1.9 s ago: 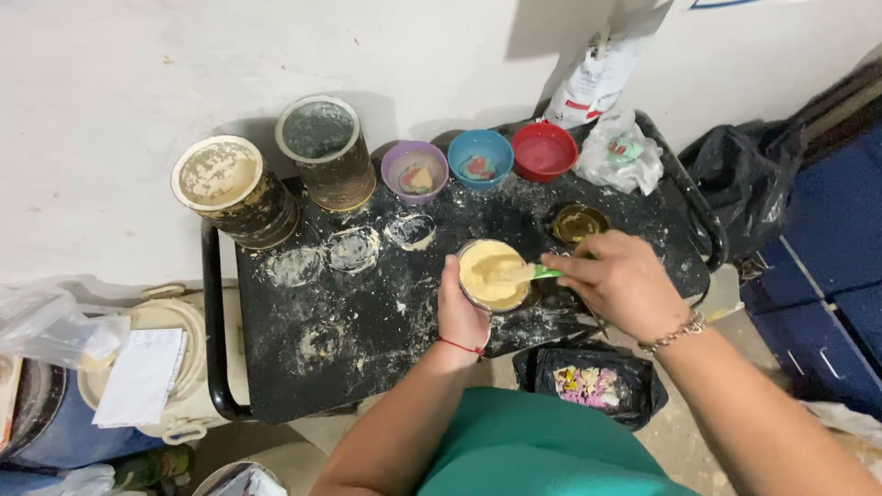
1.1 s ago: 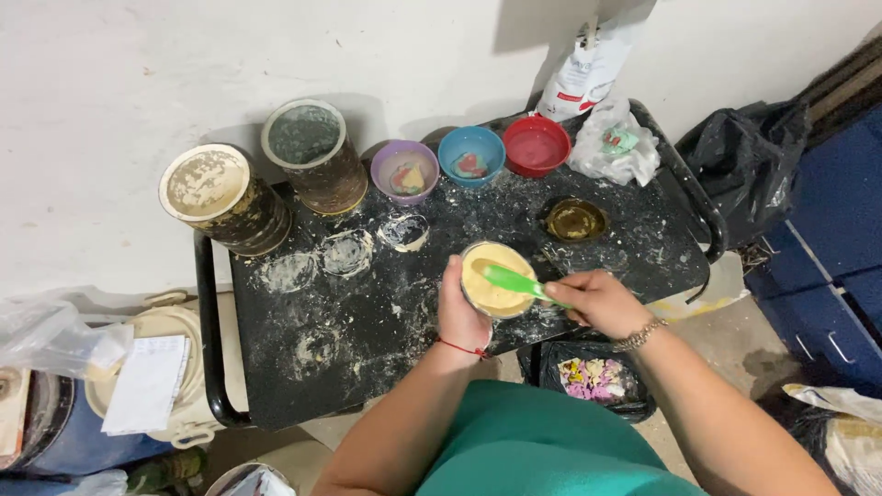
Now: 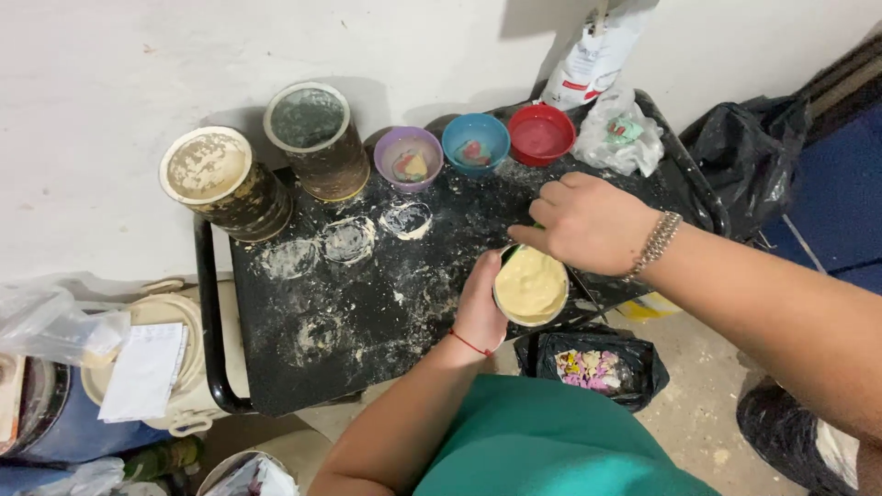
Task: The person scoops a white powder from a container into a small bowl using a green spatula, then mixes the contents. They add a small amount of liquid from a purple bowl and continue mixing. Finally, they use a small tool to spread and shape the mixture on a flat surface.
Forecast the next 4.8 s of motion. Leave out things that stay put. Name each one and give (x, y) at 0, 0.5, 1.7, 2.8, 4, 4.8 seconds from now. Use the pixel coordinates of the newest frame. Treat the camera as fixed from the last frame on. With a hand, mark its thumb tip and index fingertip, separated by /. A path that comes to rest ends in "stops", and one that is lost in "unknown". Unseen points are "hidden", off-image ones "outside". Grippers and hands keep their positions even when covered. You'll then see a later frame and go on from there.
small metal bowl of yellow plaster: (531, 285) (495, 264) (497, 273) (505, 284) (476, 264) (449, 267)
green spatula: (509, 254) (513, 275) (527, 271) (496, 287) (502, 289) (540, 280)
left hand: (497, 260)/(510, 254) (463, 250)/(463, 231) (453, 255)/(476, 246) (460, 256)/(492, 242) (434, 255)/(449, 235) (400, 262)/(427, 252)
right hand: (525, 238)/(531, 231) (518, 280)/(537, 286) (555, 278)/(538, 270) (527, 276)/(515, 266) (517, 295)/(521, 302) (564, 290)/(555, 276)

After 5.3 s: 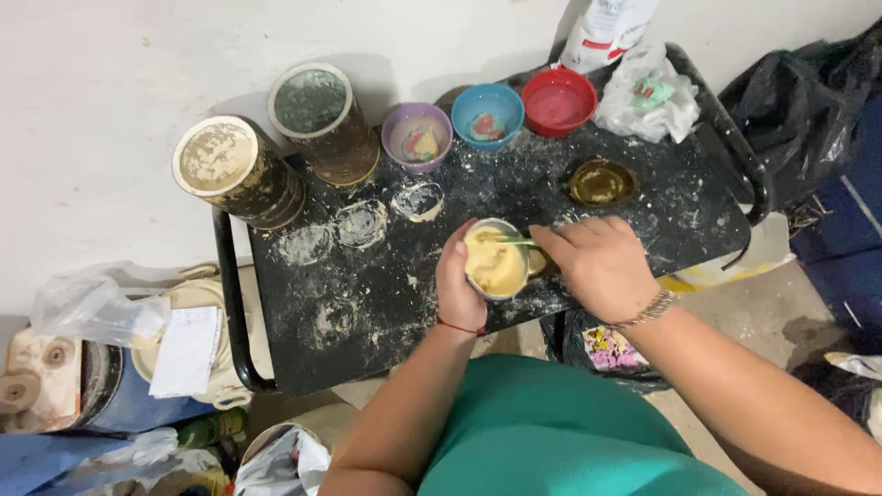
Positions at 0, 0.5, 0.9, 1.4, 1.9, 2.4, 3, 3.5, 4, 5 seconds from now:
small metal bowl of yellow plaster: (493, 259) (481, 250) (450, 249) (459, 248) (501, 256) (491, 241) (441, 247) (458, 244) (494, 253) (449, 252)
green spatula: (514, 240) (503, 284) (549, 256) (553, 252) (516, 237) (507, 278) (541, 256) (545, 259) (525, 269) (542, 266)
left hand: (464, 241)/(474, 220) (445, 245)/(461, 227) (409, 239)/(437, 227) (425, 238)/(437, 224) (477, 246)/(479, 221) (437, 237)/(459, 210) (398, 242)/(422, 229) (422, 237)/(436, 221) (468, 241)/(469, 221) (400, 246)/(420, 228)
right hand: (551, 242)/(537, 233) (520, 295)/(512, 296) (566, 267)/(558, 265) (571, 270)/(563, 249) (547, 239)/(536, 231) (523, 290)/(515, 289) (570, 269)/(559, 254) (574, 272)/(564, 260) (547, 283)/(538, 271) (575, 275)/(555, 265)

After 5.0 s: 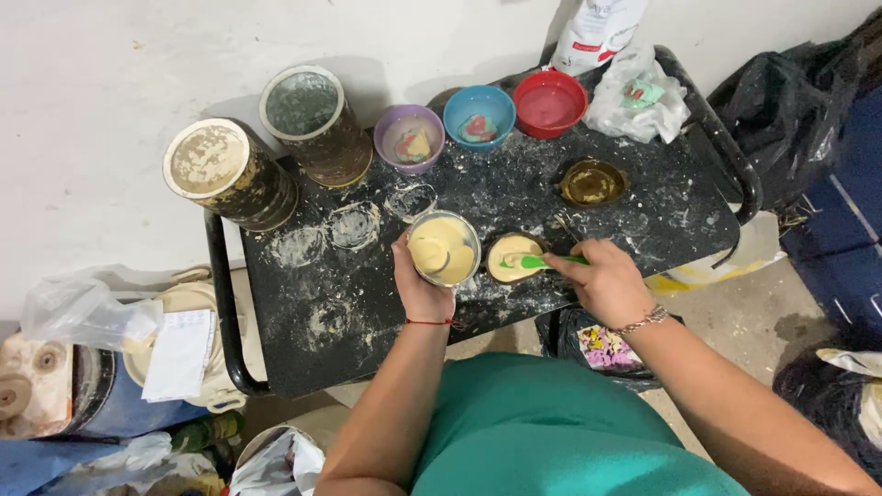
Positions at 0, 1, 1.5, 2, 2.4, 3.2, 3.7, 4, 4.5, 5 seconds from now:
small metal bowl of yellow plaster: (442, 249) (481, 251) (466, 267) (408, 267) (390, 231) stops
green spatula: (536, 262) (500, 250) (479, 269) (459, 257) (414, 187) (387, 225) stops
pink and green dental model: (413, 145) (413, 145) (413, 145) (413, 145) (413, 145) (407, 143) (403, 141) (385, 100) (396, 103) (451, 113)
left hand: (393, 244)/(413, 226) (439, 234)/(462, 225) (433, 239)/(454, 229) (370, 259)/(384, 240) (387, 260)/(373, 243) (359, 322)/(364, 309) (346, 356)/(354, 346) (346, 365)/(350, 355) (325, 376)/(330, 366) (306, 360)/(313, 350)
right hand: (568, 271)/(549, 260) (539, 259)/(524, 247) (512, 275)/(516, 275) (474, 268)/(461, 285) (426, 213)/(433, 224) (404, 148)/(390, 143) (405, 143)/(387, 124) (398, 104)/(390, 88) (407, 108)/(405, 90) (456, 118)/(463, 115)

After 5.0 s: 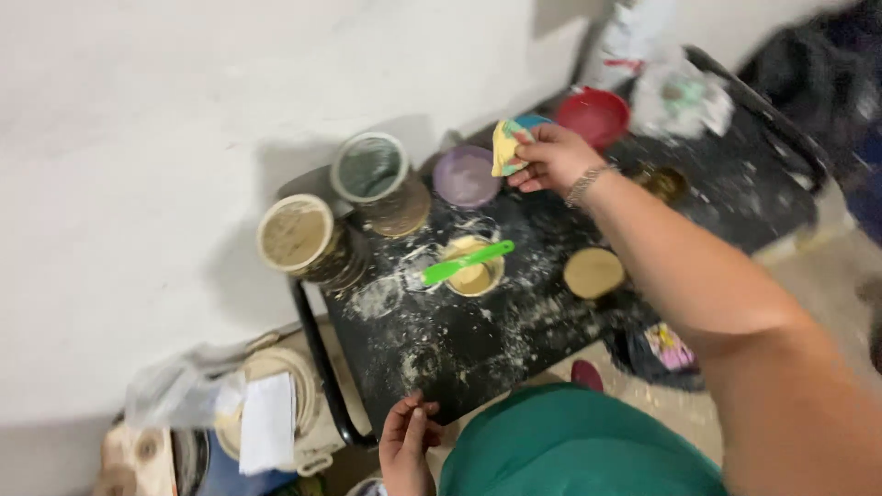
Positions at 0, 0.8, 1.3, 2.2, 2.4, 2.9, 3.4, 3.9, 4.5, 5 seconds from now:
brass dental flask: (594, 273) (594, 273) (594, 273) (594, 273) (594, 273) (594, 273) (594, 273) (594, 273) (585, 291) (576, 290)
pink and green dental model: (510, 147) (830, 403) (758, 268) (590, 281) (591, 281) (592, 280) (593, 280) (598, 278) (585, 292) (575, 292)
thin metal sculpting tool: (663, 255) (663, 255) (663, 255) (663, 255) (663, 255) (663, 255) (663, 255) (663, 255) (663, 255) (642, 241)
left hand: (416, 406)/(418, 396) (604, 311)/(564, 245) (599, 311)/(566, 244) (583, 330)/(565, 283) (584, 329)/(569, 287) (583, 325)/(574, 288) (583, 322)/(574, 289) (606, 332)/(548, 286) (610, 343)/(563, 252) (576, 322)/(540, 258)
right hand: (516, 151)/(520, 147) (839, 414)/(846, 399) (768, 277)/(784, 260) (615, 266)/(615, 258) (613, 283)/(606, 266) (613, 282)/(605, 270) (613, 281)/(604, 268) (632, 258)/(613, 236) (632, 266)/(616, 244) (665, 272)/(662, 249)

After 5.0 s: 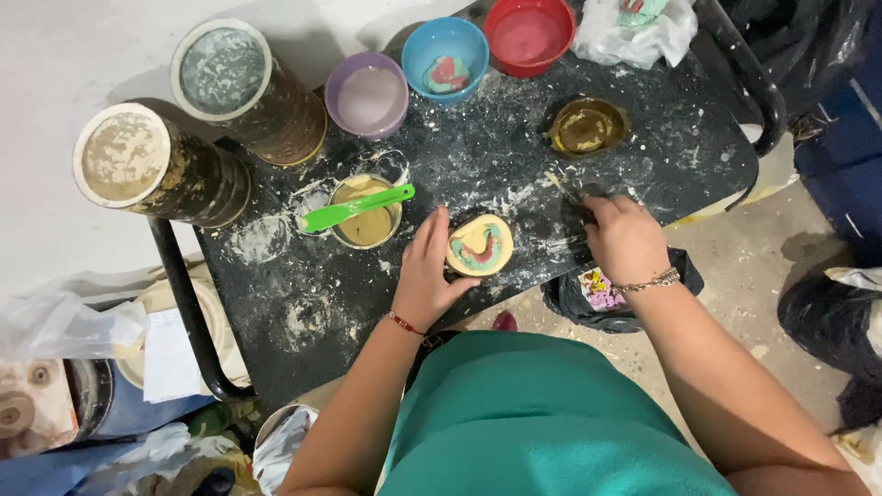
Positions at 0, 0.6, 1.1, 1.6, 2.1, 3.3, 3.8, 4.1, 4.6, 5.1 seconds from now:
thin metal sculpting tool: (568, 193) (503, 233) (496, 228) (493, 229) (532, 228) (518, 284) (374, 238) (399, 244) (416, 226) (519, 235)
left hand: (478, 281)/(444, 207) (483, 296)/(439, 238) (481, 291)/(441, 233) (481, 292)/(441, 234) (485, 291)/(452, 237) (482, 297)/(460, 231) (398, 261)/(355, 163) (389, 242)/(357, 162) (390, 245)/(356, 160) (458, 286)/(460, 213)
right hand: (587, 229)/(588, 203) (490, 264)/(496, 231) (488, 258)/(489, 225) (489, 256)/(490, 224) (553, 242)/(545, 232) (538, 299)/(528, 293) (401, 244)/(401, 237) (430, 244)/(435, 248) (437, 221)/(448, 219) (531, 252)/(535, 238)

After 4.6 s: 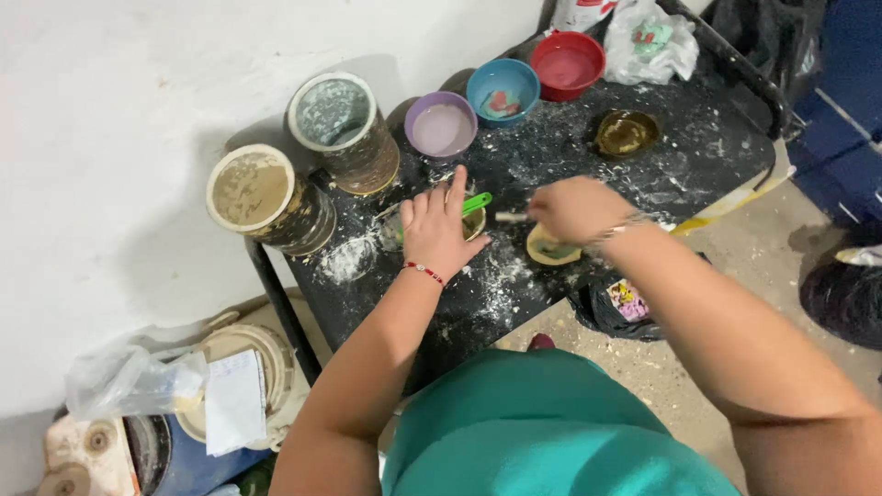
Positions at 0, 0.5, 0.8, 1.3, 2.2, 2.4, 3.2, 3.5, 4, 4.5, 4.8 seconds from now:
thin metal sculpting tool: (514, 216) (590, 223) (593, 241) (587, 274) (502, 223) (609, 188) (516, 210) (638, 204) (576, 187) (583, 224) (577, 229)
left hand: (483, 242)/(457, 168) (546, 273)/(546, 204) (555, 266)/(555, 202) (565, 278)/(556, 207) (480, 244)/(452, 169) (520, 260)/(501, 189) (487, 246)/(455, 170) (562, 291)/(542, 208) (588, 330)/(534, 236) (541, 277)/(531, 211) (539, 270)/(533, 203)
right hand: (529, 212)/(533, 213) (602, 237)/(603, 225) (611, 256)/(608, 245) (602, 290)/(597, 282) (526, 237)/(521, 229) (616, 208)/(619, 215) (544, 215)/(546, 218) (642, 225)/(628, 223) (582, 202)/(574, 208) (601, 232)/(598, 223) (599, 234)/(596, 226)

